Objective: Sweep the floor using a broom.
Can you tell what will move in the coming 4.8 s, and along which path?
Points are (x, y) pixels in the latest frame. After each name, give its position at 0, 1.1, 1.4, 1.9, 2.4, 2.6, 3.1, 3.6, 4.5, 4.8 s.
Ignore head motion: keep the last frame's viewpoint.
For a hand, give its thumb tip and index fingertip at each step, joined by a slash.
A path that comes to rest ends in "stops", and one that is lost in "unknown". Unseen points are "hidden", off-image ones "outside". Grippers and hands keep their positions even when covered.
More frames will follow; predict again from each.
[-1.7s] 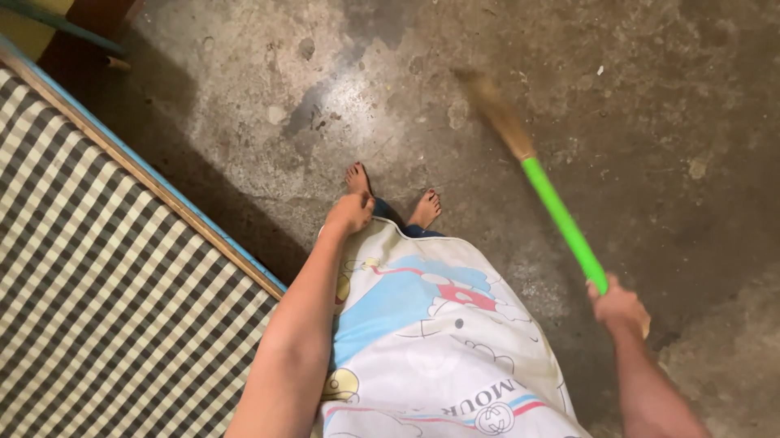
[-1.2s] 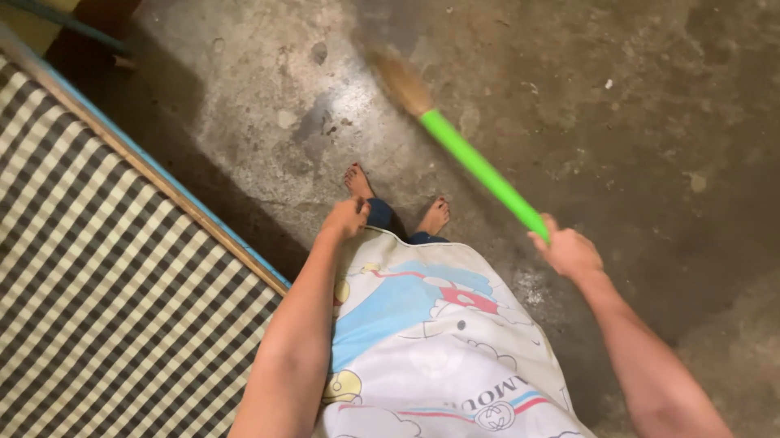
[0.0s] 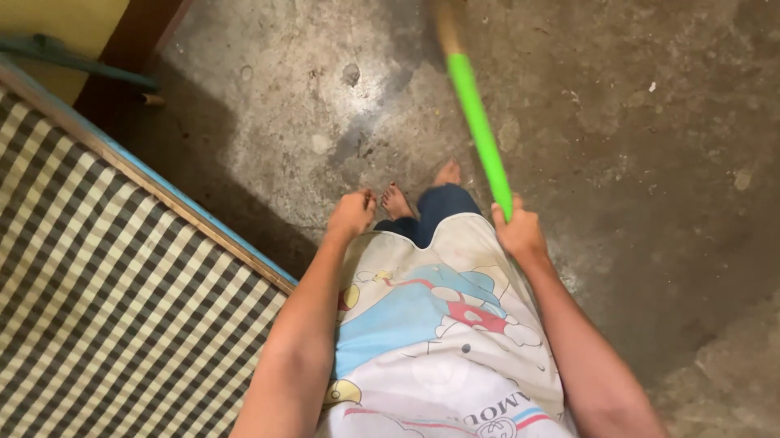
grass broom with green handle: (467, 91) (606, 47) (535, 87) outside outside outside outside outside outside outside
left hand: (374, 200)/(371, 197) (410, 110)/(404, 112) (411, 81)/(407, 84) outside outside outside outside outside outside outside
right hand: (497, 204)/(515, 198) (591, 138)/(590, 156) (589, 193)/(601, 184) (549, 73)/(572, 70) (409, 41)/(417, 24) (463, 63)/(478, 64) (540, 17)/(548, 40) outside outside outside

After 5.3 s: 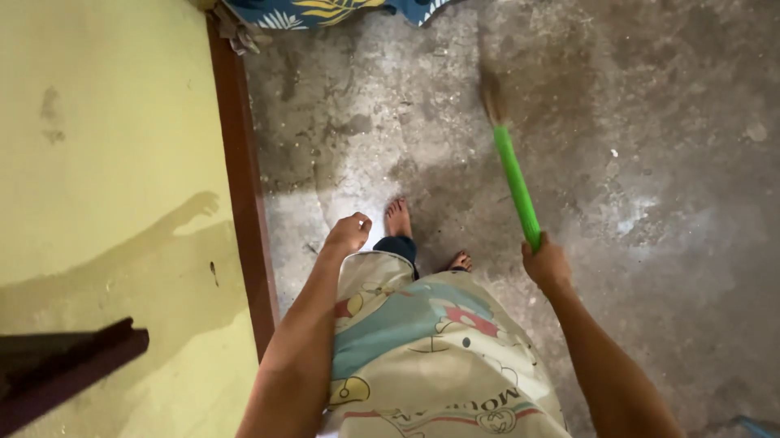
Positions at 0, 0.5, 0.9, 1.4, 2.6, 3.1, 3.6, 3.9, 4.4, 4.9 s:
grass broom with green handle: (508, 158) (374, 225) (450, 155) (487, 200) (436, 366) (455, 416) (550, 375) (551, 415) outside (602, 437)
left hand: (368, 224)/(365, 222) (367, 202)/(365, 204) (376, 229)/(374, 228) (433, 284)/(431, 283) (417, 397)/(416, 390) outside outside outside outside outside
right hand: (524, 244)/(535, 239) (429, 239)/(432, 230) (489, 224)/(498, 219) (550, 278)/(566, 267) (536, 407)/(536, 377) outside/(548, 418) outside outside outside outside

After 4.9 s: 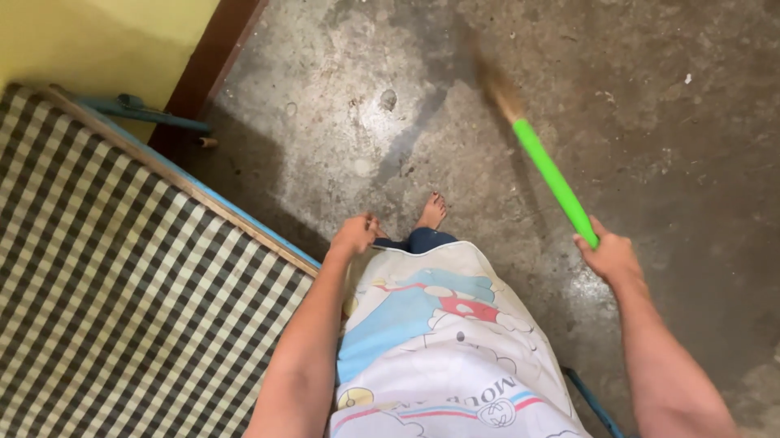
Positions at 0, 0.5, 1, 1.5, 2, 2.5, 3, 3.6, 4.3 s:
grass broom with green handle: (540, 158) (409, 190) (517, 154) (475, 227) (430, 181) (474, 166) (455, 178) (377, 165) (411, 84)
left hand: (377, 222)/(376, 223) (367, 218)/(363, 218) (369, 224)/(366, 227) (374, 233)/(372, 230) (373, 234)/(368, 232) (366, 242)/(366, 240) (376, 232)/(373, 230) (344, 230)/(345, 229) (302, 185)/(304, 184)
right hand: (572, 241)/(589, 218) (465, 219)/(465, 195) (536, 224)/(551, 207) (540, 282)/(546, 258) (497, 248)/(503, 221) (502, 221)/(512, 212) (510, 235)/(516, 209) (466, 219)/(458, 182) (469, 159)/(484, 134)

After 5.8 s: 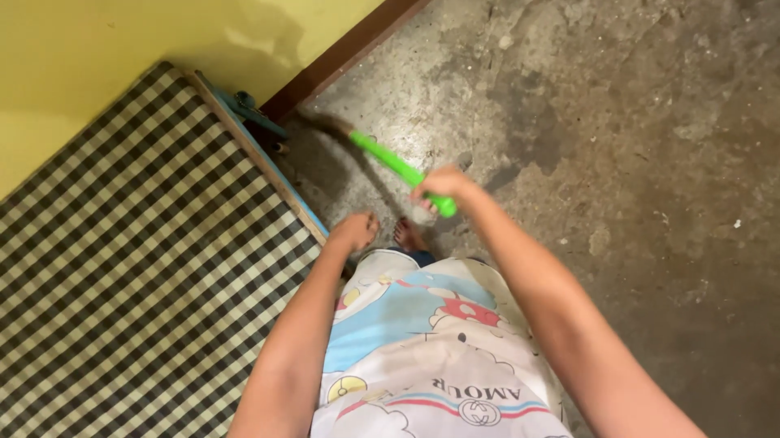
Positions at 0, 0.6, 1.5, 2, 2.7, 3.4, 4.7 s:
grass broom with green handle: (379, 152) (516, 107) (521, 85) (554, 94) (612, 157) (627, 210) (590, 207)
left hand: (376, 223)/(373, 223) (385, 224)/(381, 221) (414, 214)/(410, 213) (420, 205)/(416, 202) (418, 217)/(411, 216) (427, 217)/(421, 215) (459, 183)/(453, 184)
right hand: (414, 200)/(412, 198) (487, 139)/(492, 145) (530, 119)/(528, 132) (525, 152)/(536, 157) (586, 201)/(597, 207) (620, 262)/(631, 264) (620, 282)/(633, 269)

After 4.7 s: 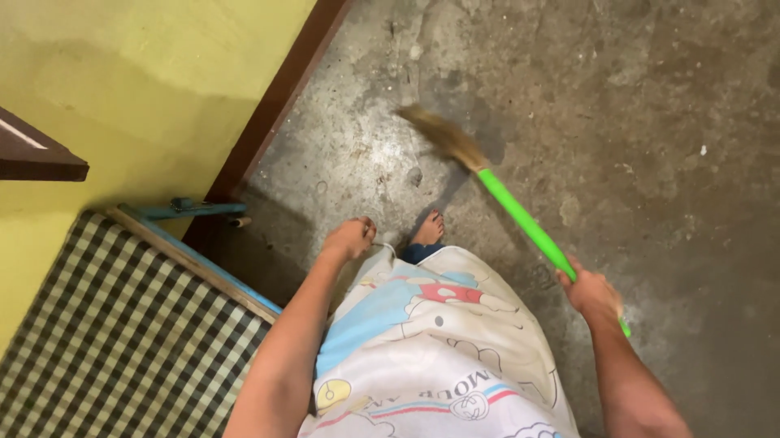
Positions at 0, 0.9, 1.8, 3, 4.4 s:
grass broom with green handle: (512, 206) (360, 157) outside (511, 117) (526, 93)
left hand: (373, 231)/(371, 230) (348, 170)/(347, 172) (311, 103)/(313, 108) (342, 95)/(346, 95) (464, 92)/(459, 96)
right hand: (557, 273)/(570, 254) (415, 172)/(403, 157) (380, 33)/(387, 42) (513, 183)/(522, 185) (569, 150)/(578, 139)

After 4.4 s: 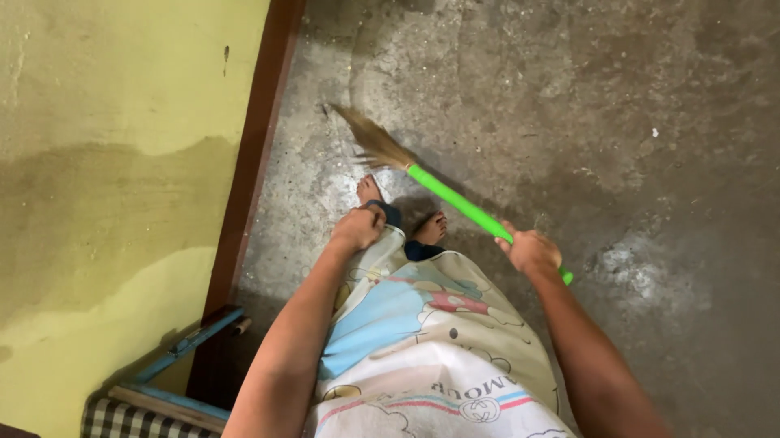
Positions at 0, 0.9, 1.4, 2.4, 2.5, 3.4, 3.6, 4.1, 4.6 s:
grass broom with green handle: (444, 192) (332, 90) (470, 72) (463, 66) (485, 55) (483, 5) outside outside outside
left hand: (382, 221)/(381, 220) (341, 160)/(342, 160) (311, 139)/(313, 142) (311, 119)/(314, 121) (316, 120)/(320, 123) (365, 92)/(363, 97) (382, 65)/(384, 69) (394, 30)/(395, 33) (367, 17)/(365, 24)
right hand: (496, 240)/(504, 221) (362, 139)/(371, 116) (464, 132)/(467, 138) (476, 145)/(494, 129) (481, 132)/(502, 115) (507, 74)/(518, 58) (513, 32)/(515, 47) (420, 8)/(427, 8) outside

